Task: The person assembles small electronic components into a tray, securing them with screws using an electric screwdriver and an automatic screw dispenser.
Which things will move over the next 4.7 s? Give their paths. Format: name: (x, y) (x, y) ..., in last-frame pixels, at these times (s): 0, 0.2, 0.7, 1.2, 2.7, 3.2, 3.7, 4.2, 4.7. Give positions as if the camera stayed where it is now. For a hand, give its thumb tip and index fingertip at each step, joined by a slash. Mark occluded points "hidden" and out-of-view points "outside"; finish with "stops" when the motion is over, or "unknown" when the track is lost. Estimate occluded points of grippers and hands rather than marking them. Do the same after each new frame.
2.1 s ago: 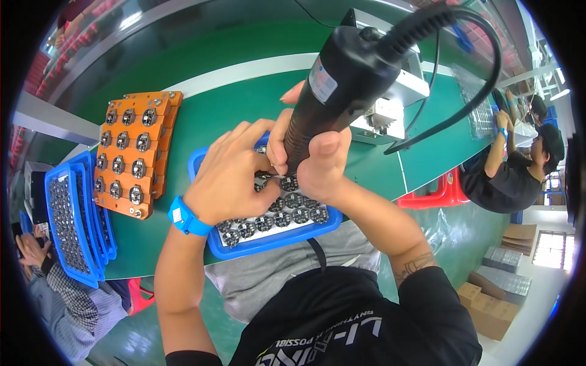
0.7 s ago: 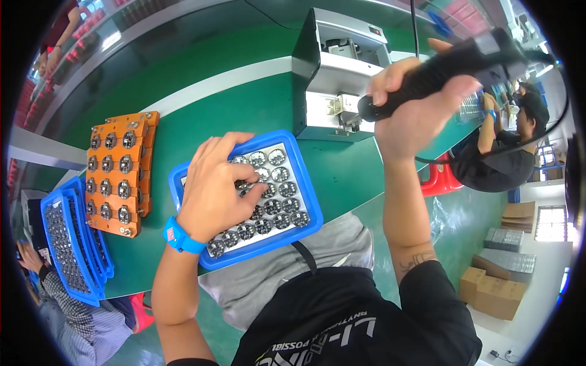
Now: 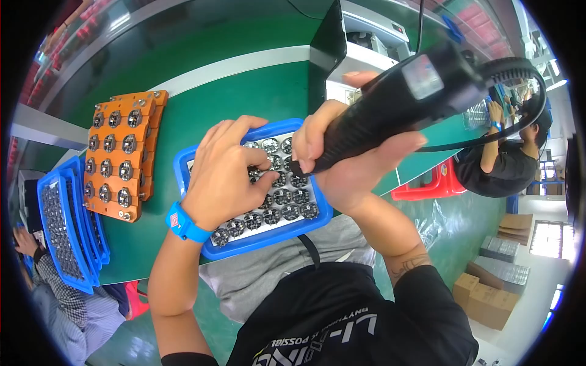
black corded electric screwdriver: (389, 105) (370, 108) (369, 142) (372, 144) (444, 83) (352, 115) (347, 125) (338, 114) (483, 110)
left hand: (269, 175)/(264, 167) (271, 176)/(266, 168) (270, 177)/(267, 169) (269, 177)/(268, 169) (266, 175)/(264, 166) (264, 171)/(263, 165) (266, 175)/(267, 168) (265, 179)/(266, 171) (299, 238)/(279, 212)
right hand: (440, 146)/(341, 68) (409, 150)/(322, 80) (384, 204)/(310, 103) (384, 208)/(306, 109) (485, 102)/(410, 46) (385, 165)/(301, 90) (371, 173)/(299, 102) (345, 161)/(285, 94) (517, 150)/(474, 62)

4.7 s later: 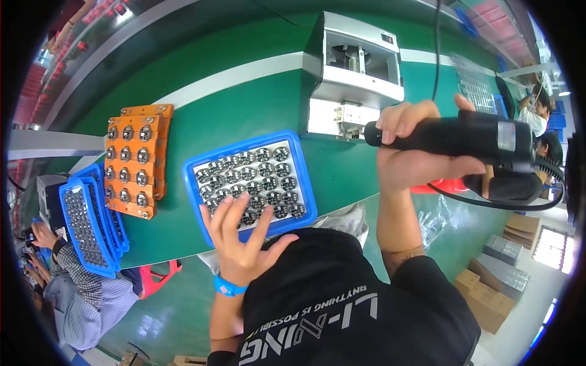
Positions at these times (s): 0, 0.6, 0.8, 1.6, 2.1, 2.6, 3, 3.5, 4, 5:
black corded electric screwdriver: (453, 137) (406, 104) (363, 183) (307, 174) (411, 161) (427, 122) (375, 158) (321, 158) (271, 158) (425, 107)
left hand: (283, 232)/(267, 211) (285, 214)/(268, 199) (271, 205)/(266, 197) (268, 203)/(263, 199) (271, 198)/(267, 193) (266, 196)/(264, 188) (263, 213)/(263, 191) (262, 211)/(262, 189) (263, 197)/(261, 188) (272, 211)/(267, 204)
right hand: (485, 181)/(452, 86) (461, 138)/(387, 73) (407, 226)/(354, 130) (330, 218)/(286, 139) (443, 212)/(414, 97) (468, 155)/(421, 77) (421, 188)/(358, 110) (350, 183)/(298, 124) (266, 210)/(246, 145) (458, 138)/(404, 70)

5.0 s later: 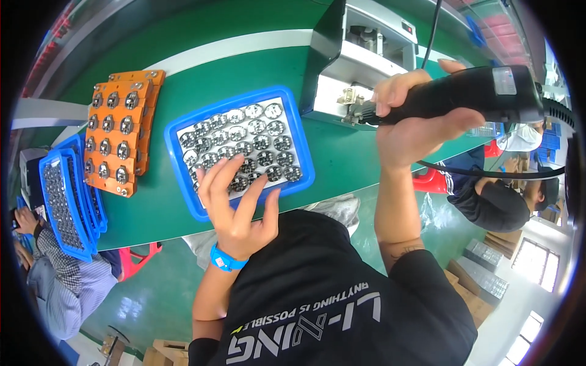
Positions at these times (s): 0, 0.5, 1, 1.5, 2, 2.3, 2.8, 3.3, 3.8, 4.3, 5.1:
black corded electric screwdriver: (458, 96) (390, 138) (317, 71) (304, 75) (302, 51) (298, 55) (478, 130) (465, 97) (361, 67) (311, 58) (302, 49)
left hand: (267, 192)/(263, 183) (233, 185)/(232, 173) (237, 128)/(234, 124) (237, 130)/(238, 120) (237, 126)/(235, 121) (241, 126)/(240, 118) (243, 120)/(241, 110) (224, 127)/(230, 110) (219, 139)/(233, 116) (223, 139)/(235, 120) (239, 121)/(235, 116)
right hand: (491, 131)/(436, 56) (434, 180)/(367, 72) (332, 103)/(289, 30) (310, 108)/(282, 36) (298, 78)/(276, 34) (290, 87)/(271, 23) (507, 177)/(484, 85) (497, 133)/(449, 63) (420, 100)/(332, 20) (334, 81)/(280, 34) (311, 80)/(277, 22)

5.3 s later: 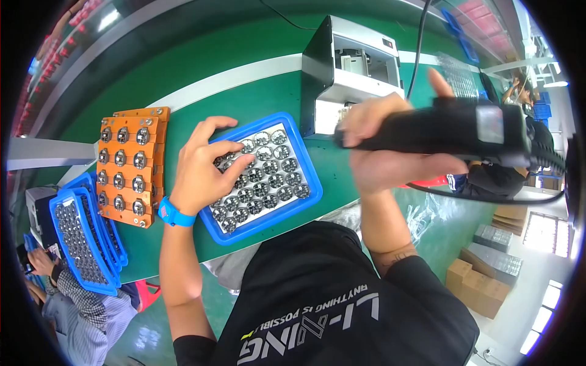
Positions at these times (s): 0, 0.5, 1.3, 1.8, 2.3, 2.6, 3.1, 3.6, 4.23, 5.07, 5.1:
black corded electric screwdriver: (438, 131) (431, 109) (318, 144) (298, 116) (435, 128) (441, 111) (353, 134) (289, 127) (347, 100) (405, 133) (392, 141)
left hand: (243, 158)/(240, 147) (223, 166)/(229, 156) (248, 178)/(244, 172) (249, 176)/(247, 170) (249, 173)/(248, 164) (248, 173)/(246, 164) (226, 183)/(243, 163) (233, 182)/(244, 168) (248, 172)/(245, 163) (249, 175)/(243, 167) (249, 175)/(243, 167)
right hand: (467, 173)/(417, 64) (466, 132)/(419, 77) (342, 183)/(295, 101) (294, 151)/(272, 95) (468, 160)/(424, 71) (469, 135)/(431, 79) (387, 171)/(318, 86) (292, 166)/(263, 105) (370, 123)/(326, 55) (433, 161)/(384, 93) (420, 170)/(371, 96)

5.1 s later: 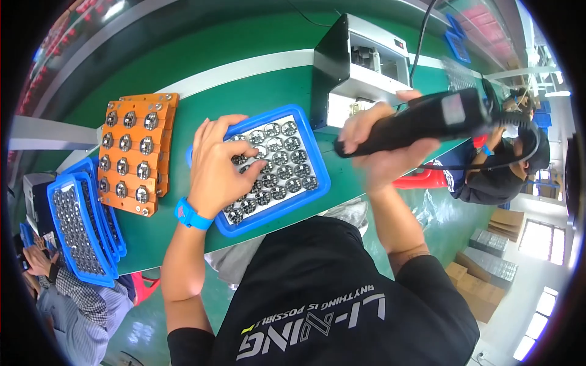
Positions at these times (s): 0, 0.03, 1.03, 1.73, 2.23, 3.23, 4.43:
black corded electric screwdriver: (417, 123) (405, 130) (304, 114) (446, 114) (385, 129) (313, 138) (441, 101)
left hand: (256, 164)/(250, 155) (256, 164)/(250, 155) (259, 163)/(257, 156) (252, 161)/(247, 153) (251, 164)/(249, 150) (255, 164)/(252, 149) (258, 207)/(253, 197)
right hand: (444, 149)/(396, 86) (433, 156)/(384, 88) (299, 151)/(276, 98) (471, 136)/(437, 80) (421, 154)/(359, 85) (314, 178)/(284, 116) (474, 123)/(423, 71)

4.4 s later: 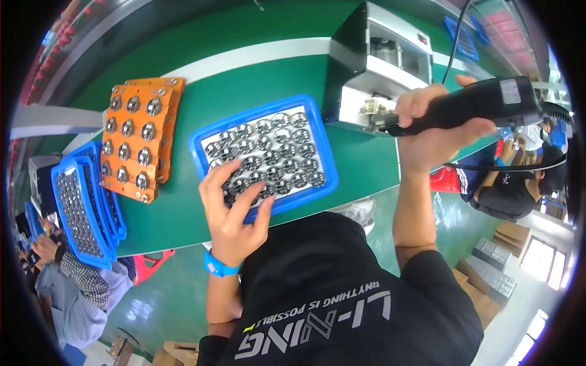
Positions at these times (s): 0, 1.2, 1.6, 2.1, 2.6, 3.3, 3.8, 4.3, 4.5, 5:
black corded electric screwdriver: (467, 107) (346, 169) (365, 153) (470, 129) (444, 131) (374, 206) (347, 176) (460, 164) (464, 143) (409, 171)
left hand: (265, 198)/(260, 187) (279, 190)/(277, 187) (279, 186)/(276, 182) (263, 195)/(259, 185) (277, 208)/(274, 197) (289, 202)/(282, 199) (287, 200)/(283, 197) (282, 192)/(278, 189) (278, 193)/(275, 187) (265, 212)/(266, 194)
right hand: (498, 136)/(450, 73) (367, 221)/(322, 131) (390, 207)/(352, 92) (498, 170)/(469, 90) (484, 165)/(434, 86) (390, 247)/(365, 157) (356, 230)/(321, 145) (481, 211)/(470, 109) (486, 181)/(465, 94) (446, 204)/(404, 118)

